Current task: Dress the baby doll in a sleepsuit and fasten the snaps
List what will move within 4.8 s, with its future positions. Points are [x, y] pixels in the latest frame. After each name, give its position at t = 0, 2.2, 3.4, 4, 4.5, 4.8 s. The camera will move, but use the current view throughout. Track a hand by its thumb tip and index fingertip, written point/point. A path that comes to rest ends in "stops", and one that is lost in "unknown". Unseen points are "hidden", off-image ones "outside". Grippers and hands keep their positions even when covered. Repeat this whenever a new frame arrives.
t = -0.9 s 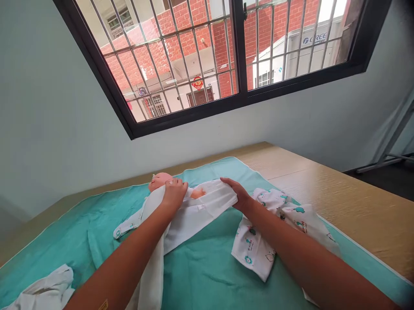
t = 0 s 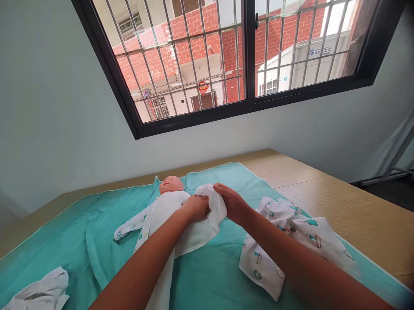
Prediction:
white printed long-sleeved baby top: [191, 222] [183, 209] [171, 217] [164, 224] [187, 222] [187, 222]
white printed baby pants: [285, 231] [285, 231] [285, 231] [285, 231] [285, 231] [292, 246]
left hand: [210, 209]/[212, 206] [171, 184]/[172, 190] [142, 257]/[144, 246] [135, 249]/[141, 249] [129, 257]/[132, 252] [134, 257]/[137, 255]
right hand: [215, 187]/[217, 195] [187, 249]/[173, 235] [166, 284]/[159, 254] [170, 264]/[164, 265] [279, 215]/[275, 208] [288, 220]/[289, 216]

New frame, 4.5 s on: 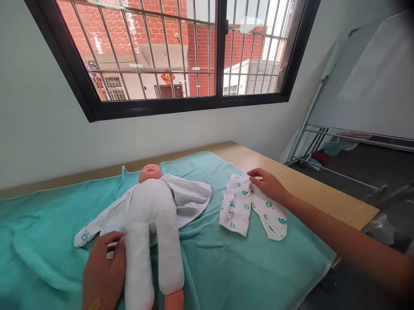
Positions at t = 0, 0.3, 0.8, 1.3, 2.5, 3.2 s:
white printed baby pants: [249, 202] [251, 204] [238, 213] [235, 287] outside outside
left hand: [116, 243]/[117, 239] [124, 240]/[125, 239] [153, 241]/[155, 230] [218, 255]/[211, 243] outside outside/[157, 296]
right hand: [248, 180]/[244, 177] [251, 185]/[251, 183] [247, 214]/[238, 218] [253, 291]/[223, 235] unknown

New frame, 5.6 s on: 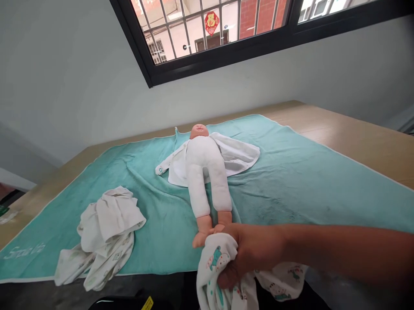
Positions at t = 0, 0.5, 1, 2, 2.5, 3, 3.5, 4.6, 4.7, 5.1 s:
white printed baby pants: [226, 276] [218, 271] [217, 254] [210, 233] [211, 233] [211, 222] [219, 214] [232, 207] [234, 209] [233, 202]
right hand: [224, 288]/[212, 278] [219, 284]/[214, 276] [210, 232]/[212, 224] [200, 213]/[195, 205] [208, 211]/[194, 202] [198, 198]/[193, 188] [201, 175]/[201, 173] [230, 188]/[223, 190] [233, 196]/[225, 198] [222, 162]/[214, 173]

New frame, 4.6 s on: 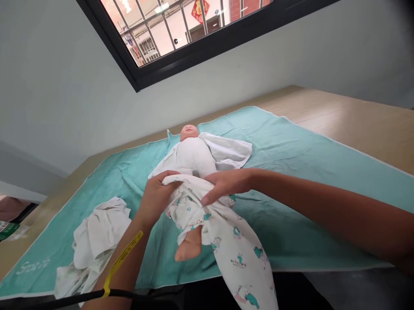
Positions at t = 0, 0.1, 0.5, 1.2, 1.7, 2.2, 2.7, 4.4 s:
white printed baby pants: [210, 220] [213, 221] [210, 215] [203, 212] [193, 213] [192, 210] [196, 207] [208, 240]
left hand: [186, 181]/[186, 181] [185, 179]/[185, 180] [192, 173]/[199, 177] [193, 190]/[197, 182] [183, 175]/[187, 174] [187, 184]/[188, 178] [202, 210]/[204, 195] [207, 232]/[211, 218]
right hand: [203, 202]/[201, 201] [206, 211]/[203, 210] [199, 171]/[194, 182] [195, 173]/[188, 182] [193, 195]/[184, 195] [202, 215]/[192, 217] [193, 180]/[185, 184] [216, 236]/[207, 221]

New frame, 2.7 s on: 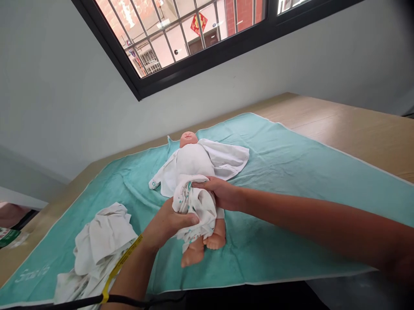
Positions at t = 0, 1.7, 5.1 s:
white printed baby pants: [195, 211] [207, 243] [221, 233]
left hand: [201, 214]/[202, 200] [205, 235]/[210, 222] [211, 250]/[218, 238]
right hand: [192, 185]/[185, 189] [215, 240]/[206, 226] [216, 231]/[208, 223]

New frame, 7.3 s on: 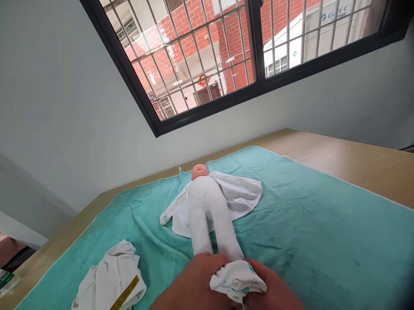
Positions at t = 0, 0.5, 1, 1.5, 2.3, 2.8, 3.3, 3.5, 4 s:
white printed baby pants: [237, 282] [240, 286] [239, 295] [235, 285] [235, 280] [232, 281] [224, 272] [220, 272] [223, 269]
left hand: [239, 304]/[235, 292] [239, 307]/[242, 280] outside/[228, 304] [225, 282]/[227, 271] [228, 293]/[235, 252] [229, 292]/[234, 254] [215, 276]/[224, 245] [211, 276]/[218, 238] [212, 265]/[211, 252]
right hand: [244, 293]/[234, 280] [239, 289]/[239, 282] [234, 295]/[245, 287] [246, 287]/[233, 265] [247, 271]/[230, 238] [237, 270]/[231, 233] [234, 269]/[230, 238] [234, 265]/[229, 239] [238, 252]/[237, 249]

